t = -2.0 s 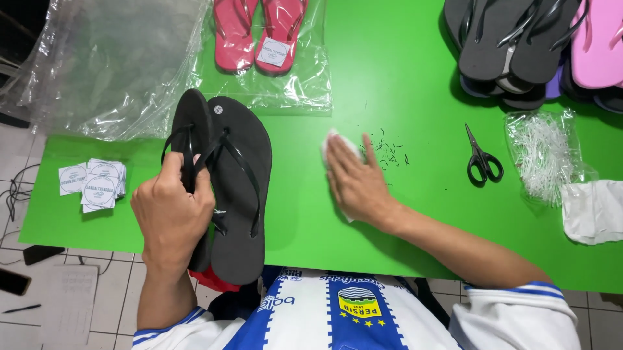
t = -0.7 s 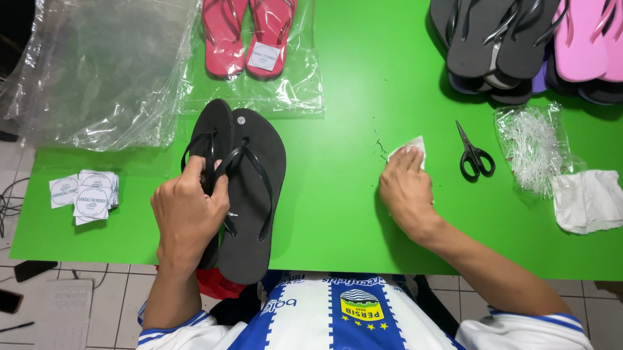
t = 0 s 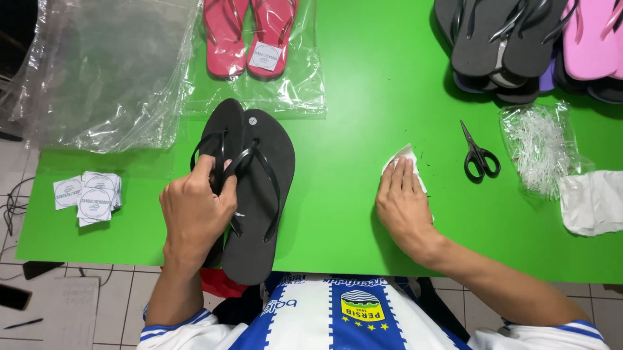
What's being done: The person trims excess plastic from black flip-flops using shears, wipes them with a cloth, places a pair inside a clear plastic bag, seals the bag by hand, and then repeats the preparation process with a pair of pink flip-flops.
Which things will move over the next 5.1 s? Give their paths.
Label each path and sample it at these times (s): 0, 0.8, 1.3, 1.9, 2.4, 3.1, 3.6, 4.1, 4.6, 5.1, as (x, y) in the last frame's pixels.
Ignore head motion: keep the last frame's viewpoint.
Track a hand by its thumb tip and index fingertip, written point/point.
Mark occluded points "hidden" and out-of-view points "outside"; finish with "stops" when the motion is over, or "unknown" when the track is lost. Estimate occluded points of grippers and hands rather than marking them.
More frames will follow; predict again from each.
black flip-flop: (219, 170) (227, 170) (221, 169) (206, 160) (214, 164) (236, 161) (240, 161) (240, 163) (246, 167) (248, 166)
black flip-flop with size sticker: (257, 196) (263, 194) (260, 196) (251, 186) (255, 190) (272, 190) (276, 187) (276, 189) stops
white wiping cloth: (403, 167) (395, 162) (356, 140) (301, 161) (472, 216) (493, 225) (357, 224) (422, 171) (447, 157) (448, 212)
left hand: (227, 168)/(216, 179) (235, 167)/(224, 180) (231, 170)/(220, 182) (214, 161)/(203, 175) (222, 165)/(210, 178) (244, 166)/(231, 175) (249, 163)/(236, 169) (251, 161)/(238, 173) (255, 165)/(243, 175) (256, 164)/(244, 168)
right hand: (389, 187)/(391, 165) (426, 176)/(393, 173) (388, 155)/(358, 158) (281, 205)/(276, 176) (444, 235)/(457, 206) (462, 246)/(479, 216) (384, 260)/(351, 232) (423, 206)/(404, 171) (413, 174)/(434, 152) (461, 258)/(444, 210)

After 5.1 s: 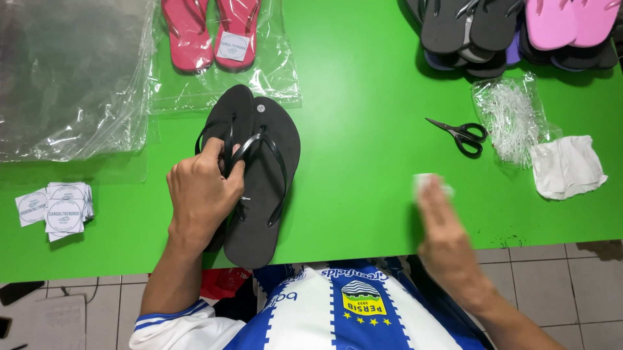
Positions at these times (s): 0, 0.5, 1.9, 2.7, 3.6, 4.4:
black flip-flop: (226, 157) (220, 158) (231, 161) (287, 170) (308, 177) (314, 177)
black flip-flop with size sticker: (262, 182) (257, 182) (265, 187) (327, 181) (360, 168) (358, 168)
white wiping cloth: (429, 187) (408, 155) (608, 209) (563, 172) stops
left hand: (235, 155)/(222, 160) (231, 155)/(218, 161) (242, 159)/(231, 160) (314, 161)/(316, 134) (319, 167)/(326, 126) (315, 143)/(307, 123)
right hand: (445, 230)/(425, 185) (376, 184)/(395, 149) outside/(600, 217) (351, 162)/(349, 125) (351, 163)/(351, 117) (356, 138)/(351, 117)

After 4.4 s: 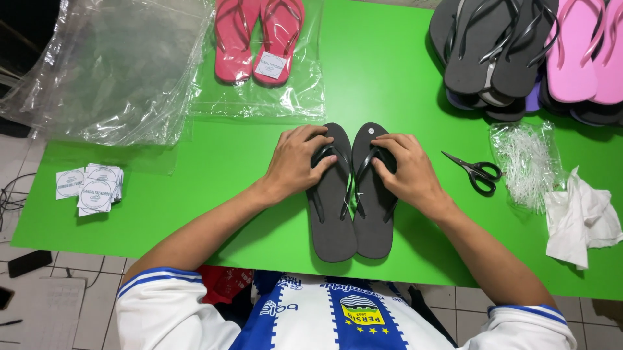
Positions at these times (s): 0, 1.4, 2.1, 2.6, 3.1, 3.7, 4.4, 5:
black flip-flop: (331, 192) (329, 195) (329, 195) (329, 195) (329, 195) (346, 212) (377, 196) (383, 167)
black flip-flop with size sticker: (374, 191) (382, 194) (382, 194) (382, 194) (384, 196) (390, 202) (416, 192) (424, 162)
clear plastic bag: (122, 66) (123, 64) (187, 37) (367, 55) (383, 69) (381, 73) (382, 72) (378, 65)
left hand: (336, 162)/(332, 143) (149, 64)/(151, 63) (191, 25)/(199, 28) (329, 62)/(344, 69) (360, 105)/(360, 90) (338, 120)/(343, 120) (349, 130)/(359, 90) (352, 134)/(375, 81)
right hand: (376, 162)/(374, 142) (381, 167)/(372, 134) (378, 151)/(379, 125) (379, 138)/(379, 131) (365, 165)/(356, 158) (369, 200)/(358, 177) (406, 175)/(391, 154) (409, 145)/(392, 124)

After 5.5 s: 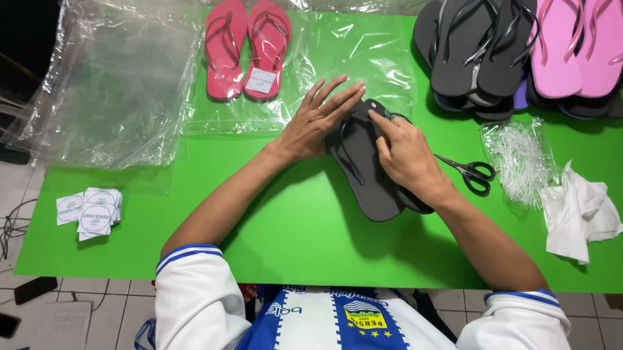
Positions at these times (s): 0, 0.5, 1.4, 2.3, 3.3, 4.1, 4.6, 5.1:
black flip-flop: (363, 163) (363, 135) (343, 135) (318, 133) (305, 130) (332, 144) (341, 138) (341, 91)
black flip-flop with size sticker: (397, 157) (398, 139) (381, 140) (357, 149) (344, 143) (373, 160) (379, 154) (382, 108)
clear plastic bag: (355, 73) (356, 74) (353, 77) (353, 77) (350, 79) (363, 85) (368, 82) (366, 87)
left hand: (327, 138)/(365, 93) (324, 121)/(340, 85) (346, 163)/(333, 138) (332, 165)/(331, 165) (331, 157)/(329, 161) (335, 175)/(329, 155) (349, 129)/(356, 118) (349, 157)/(351, 150)
right hand: (384, 138)/(370, 113) (386, 122)/(377, 96) (379, 161)/(404, 130) (372, 167)/(377, 150) (404, 112)/(403, 112) (353, 152)/(355, 132) (360, 142)/(356, 128) (363, 96)/(359, 80)

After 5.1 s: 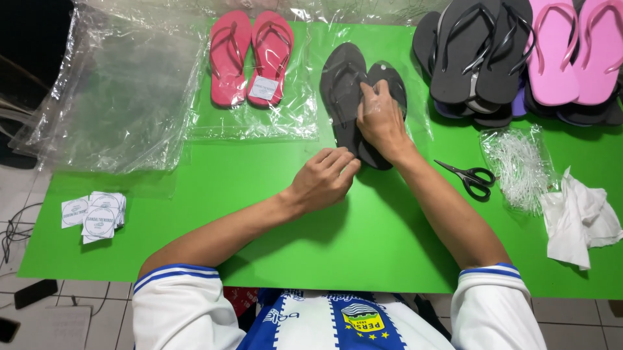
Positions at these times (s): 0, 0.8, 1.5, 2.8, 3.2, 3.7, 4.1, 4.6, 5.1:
black flip-flop: (344, 99) (336, 98) (332, 88) (331, 78) (338, 82) stops
black flip-flop with size sticker: (384, 116) (379, 111) (377, 100) (378, 90) (379, 87) stops
clear plastic bag: (368, 95) (356, 98) (354, 99) (351, 101) (355, 101) (351, 100) (363, 110) stops
left hand: (352, 163)/(353, 156) (351, 155)/(353, 151) (379, 194)/(369, 173) (387, 203)/(376, 178) (393, 208)/(386, 182) (366, 193)/(360, 182) (310, 167)/(309, 148) (291, 167)/(284, 151) (132, 217)/(107, 206)
right hand: (365, 103)/(361, 88) (360, 103)/(353, 83) (349, 124)/(362, 88) (337, 129)/(336, 106) (382, 140)/(376, 113) (382, 173)/(368, 153) (422, 185)/(437, 177) (425, 179)/(436, 160) (426, 174)/(429, 169)

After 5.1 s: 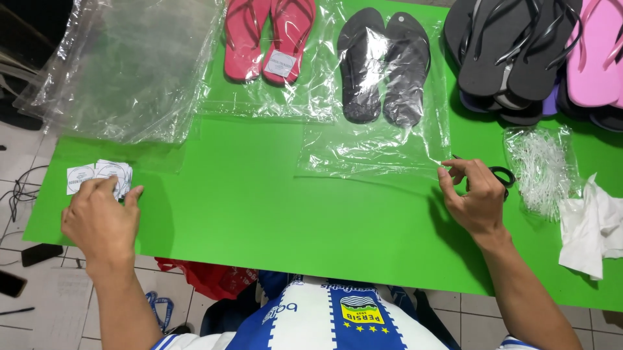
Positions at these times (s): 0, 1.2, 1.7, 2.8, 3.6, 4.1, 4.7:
white paper label: (110, 179) (296, 165) (376, 182) (371, 163) (404, 105) (405, 113) (405, 113)
left hand: (135, 190)/(111, 177) (285, 175)/(299, 185) (373, 191)/(370, 194) (356, 165)/(375, 140) (362, 171)/(373, 137) (341, 177)/(341, 146) (293, 174)/(318, 158)
right hand: (443, 170)/(447, 165) (438, 175)/(433, 168) (389, 185)/(381, 186) (387, 167)/(377, 164) (394, 133)/(392, 110) (398, 198)/(394, 178) (450, 191)/(449, 188)

